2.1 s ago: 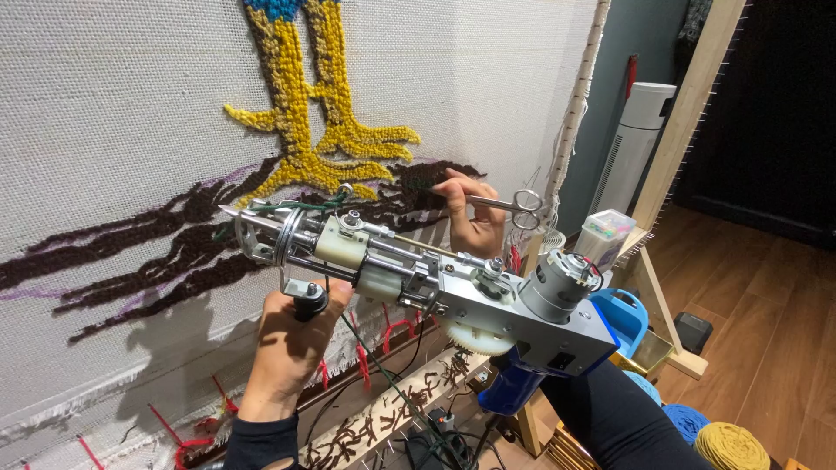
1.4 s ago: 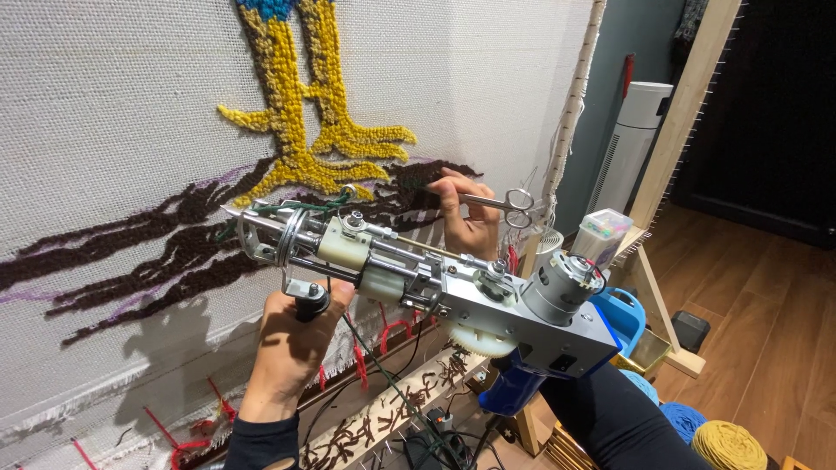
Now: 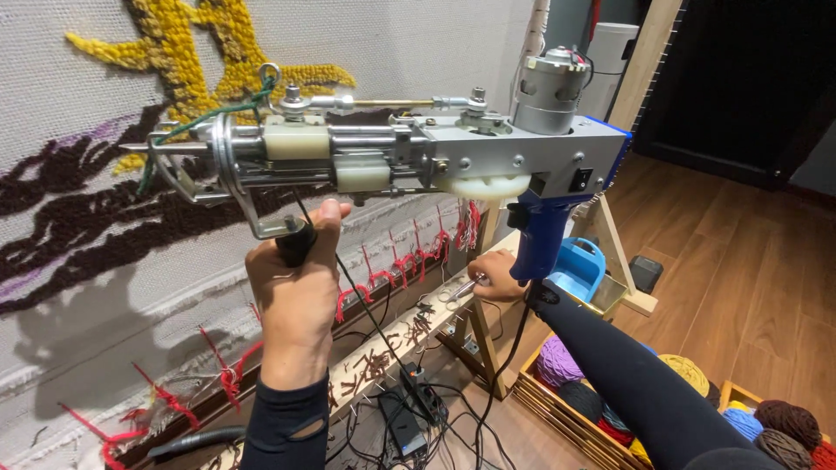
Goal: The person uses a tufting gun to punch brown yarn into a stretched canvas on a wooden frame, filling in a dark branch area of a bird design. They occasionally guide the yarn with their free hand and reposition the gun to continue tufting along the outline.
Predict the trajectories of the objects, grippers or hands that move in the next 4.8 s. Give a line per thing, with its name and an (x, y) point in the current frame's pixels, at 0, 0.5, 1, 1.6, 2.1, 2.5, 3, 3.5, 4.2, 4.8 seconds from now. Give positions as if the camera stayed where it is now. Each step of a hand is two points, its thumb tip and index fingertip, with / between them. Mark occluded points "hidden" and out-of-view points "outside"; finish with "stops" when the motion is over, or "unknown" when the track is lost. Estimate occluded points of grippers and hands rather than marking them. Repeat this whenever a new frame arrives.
silver tufting gun with blue grip: (438, 154) (456, 152) (523, 172) (550, 171) (557, 173) (577, 173) (585, 172) (577, 173) (576, 178) (568, 182)
small metal scissors: (460, 290) (489, 267) stops
dark green yarn strand: (229, 110) (257, 114) (379, 123) (410, 127) (440, 122) (454, 121) (469, 123) (465, 126) (470, 140) (455, 136)
left hand: (333, 213)/(342, 211) (357, 209)/(364, 203) (425, 213)/(428, 206) (437, 236)/(455, 214) (465, 226)/(448, 202) (472, 216)/(474, 213) (494, 222)/(482, 213) (481, 223)/(481, 227) (499, 230)/(491, 246) (482, 227)/(478, 234)
right hand: (475, 290)/(475, 278) (509, 246)/(497, 239) (626, 215)/(576, 228) (654, 205)/(600, 223) (660, 216)/(599, 232) (664, 219)/(608, 233) (668, 219)/(616, 237) (671, 215)/(617, 238) (683, 229)/(629, 243) (665, 234)/(627, 243)

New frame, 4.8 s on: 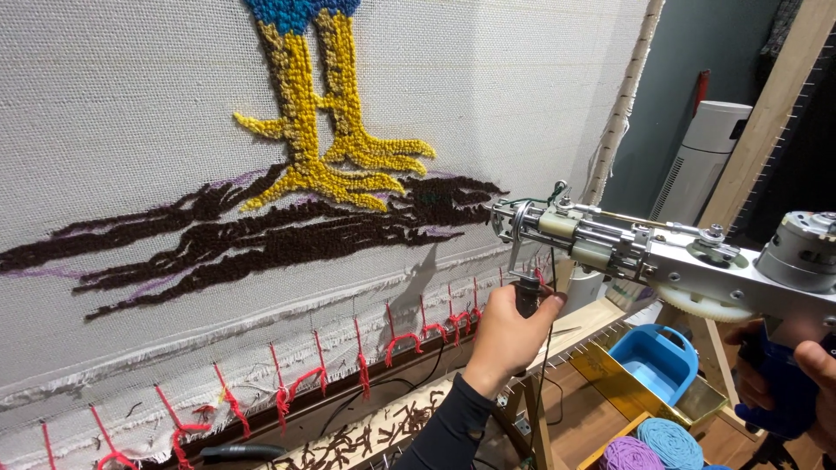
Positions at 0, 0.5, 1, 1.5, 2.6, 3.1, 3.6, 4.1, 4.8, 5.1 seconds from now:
silver tufting gun with blue grip: (664, 264) (662, 262) (654, 260) (664, 265) (681, 291) (693, 310) (685, 316) (655, 314) stops
dark green yarn strand: (542, 200) (539, 200) (535, 202) (540, 199) (556, 206) (652, 198) (658, 225) (625, 215) (598, 235) (606, 262)
left hand: (559, 297)/(554, 303) (556, 300)/(552, 310) (547, 310)/(539, 314) (558, 289)/(554, 298) (520, 176)/(536, 128) (694, 144)/(709, 130) (693, 167)/(715, 180) (646, 206)/(680, 174) (611, 199)/(642, 178) (700, 237)/(695, 210)
right hand: (788, 343)/(735, 344) (790, 339)/(729, 342) (784, 344)/(723, 342) (792, 349)/(716, 339) outside/(738, 359) outside/(738, 368) outside/(737, 352) (824, 362)/(709, 353) stops

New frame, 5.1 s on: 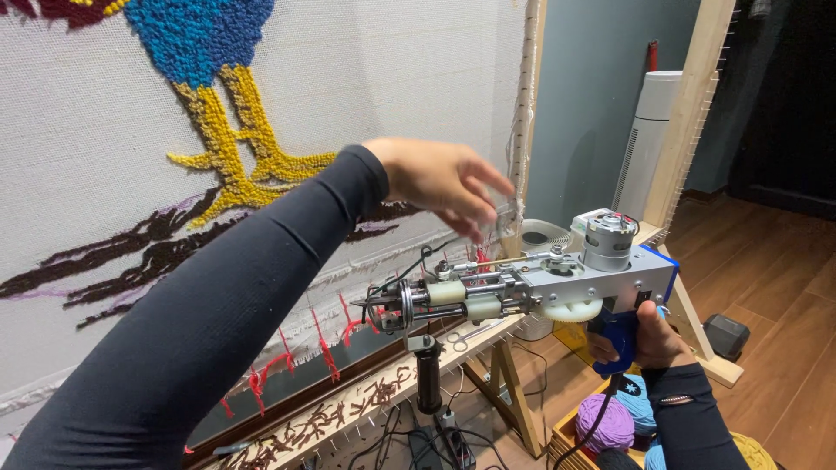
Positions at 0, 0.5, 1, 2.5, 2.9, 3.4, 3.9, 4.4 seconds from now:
silver tufting gun with blue grip: (533, 286) (542, 271) (540, 235) (511, 213) (504, 210) (460, 202) (445, 197) (445, 197)
dark green yarn strand: (441, 245) (416, 244) (420, 189) (411, 171) (407, 170) (381, 163) (362, 162) (360, 159)
left hand: (493, 217)/(514, 194) (310, 175)/(386, 192) (460, 286)/(461, 271) (450, 251)/(448, 245) (450, 247)/(447, 243) (418, 238)/(417, 242) (413, 229)/(418, 232) (416, 229)/(418, 224)
right hand: (652, 307)/(588, 309) (667, 300)/(597, 304) (653, 283)/(589, 290) (612, 256)/(575, 273) (597, 255)/(567, 268) (523, 259)/(524, 264) (490, 255)/(513, 279) (495, 259)/(521, 268)

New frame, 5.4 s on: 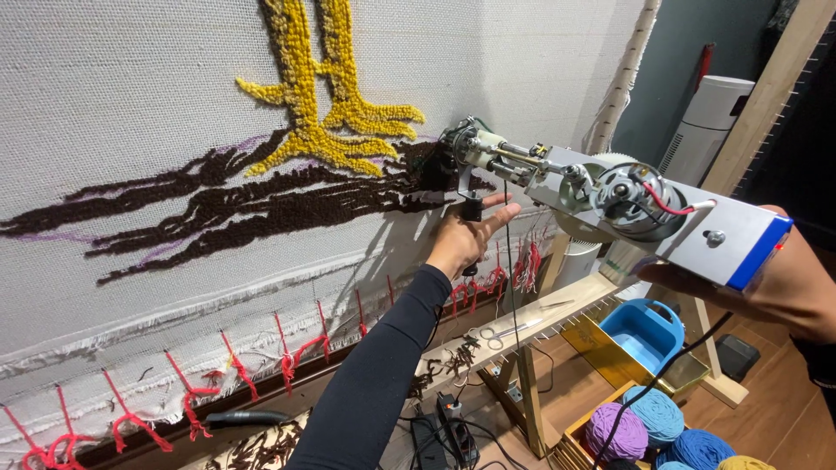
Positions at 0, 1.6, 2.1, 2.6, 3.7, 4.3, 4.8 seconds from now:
silver tufting gun with blue grip: (568, 187) (564, 183) (558, 179) (555, 170) (553, 180) (604, 188) (681, 214)
dark green yarn strand: (508, 235) (517, 231) (485, 228) (505, 226) (490, 229) (509, 234) (557, 117)
left hand: (516, 213)/(508, 205) (508, 209)/(511, 195) (503, 206)/(510, 196) (499, 206)/(501, 197) (494, 204)/(499, 194) (504, 237)/(520, 223) (554, 250)/(569, 246)

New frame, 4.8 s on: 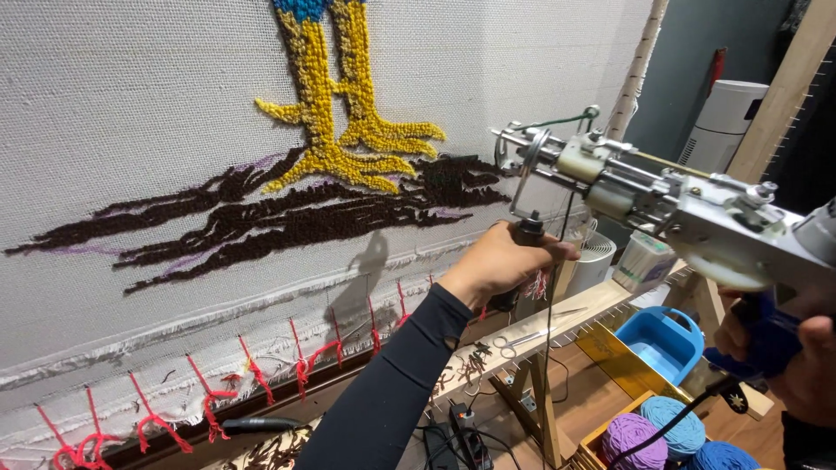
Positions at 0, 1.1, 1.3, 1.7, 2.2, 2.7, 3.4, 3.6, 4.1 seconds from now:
silver tufting gun with blue grip: (686, 215) (648, 220) (640, 218) (626, 214) (574, 190) (571, 191) (562, 189) (560, 186) (558, 183)
dark green yarn strand: (559, 121) (525, 148) (520, 149) (513, 144) (514, 249) (527, 242) (513, 258) stops
left hand: (558, 253)/(573, 249) (547, 259)/(553, 258) (542, 258)/(549, 257) (536, 245)/(540, 245) (502, 211)/(495, 221) (474, 204)/(494, 207) (476, 229)/(516, 201) (492, 226)/(501, 200) (466, 226)/(499, 203)
right hand: (808, 318)/(729, 301) (757, 298)/(707, 297) (750, 296)/(709, 294) (718, 296)/(708, 310) (648, 310)/(670, 244) (646, 300)/(662, 262) (664, 289)/(661, 236) (663, 288)/(658, 233) (656, 286)/(669, 249)

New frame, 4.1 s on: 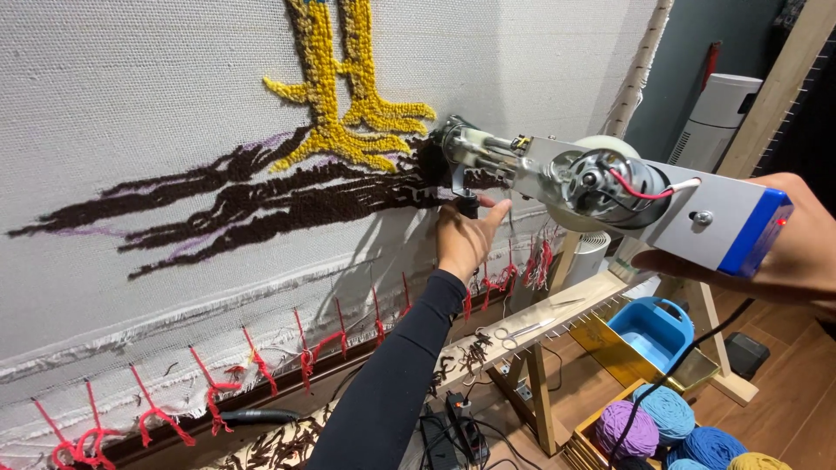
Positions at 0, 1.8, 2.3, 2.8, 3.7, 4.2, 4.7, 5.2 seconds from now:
silver tufting gun with blue grip: (555, 174) (575, 178) (700, 201) (733, 201) (698, 210) (697, 209) (680, 213) (684, 187)
dark green yarn strand: (509, 248) (493, 245) (571, 102) (620, 99) (582, 126) (576, 129) (555, 141) (505, 121)
left hand: (463, 217)/(496, 194) (484, 211)/(497, 211) (580, 214)/(579, 221) (512, 156)/(484, 149) (591, 240)/(592, 230) (588, 234)/(568, 222) (572, 253)/(585, 240) (561, 233)/(568, 232)

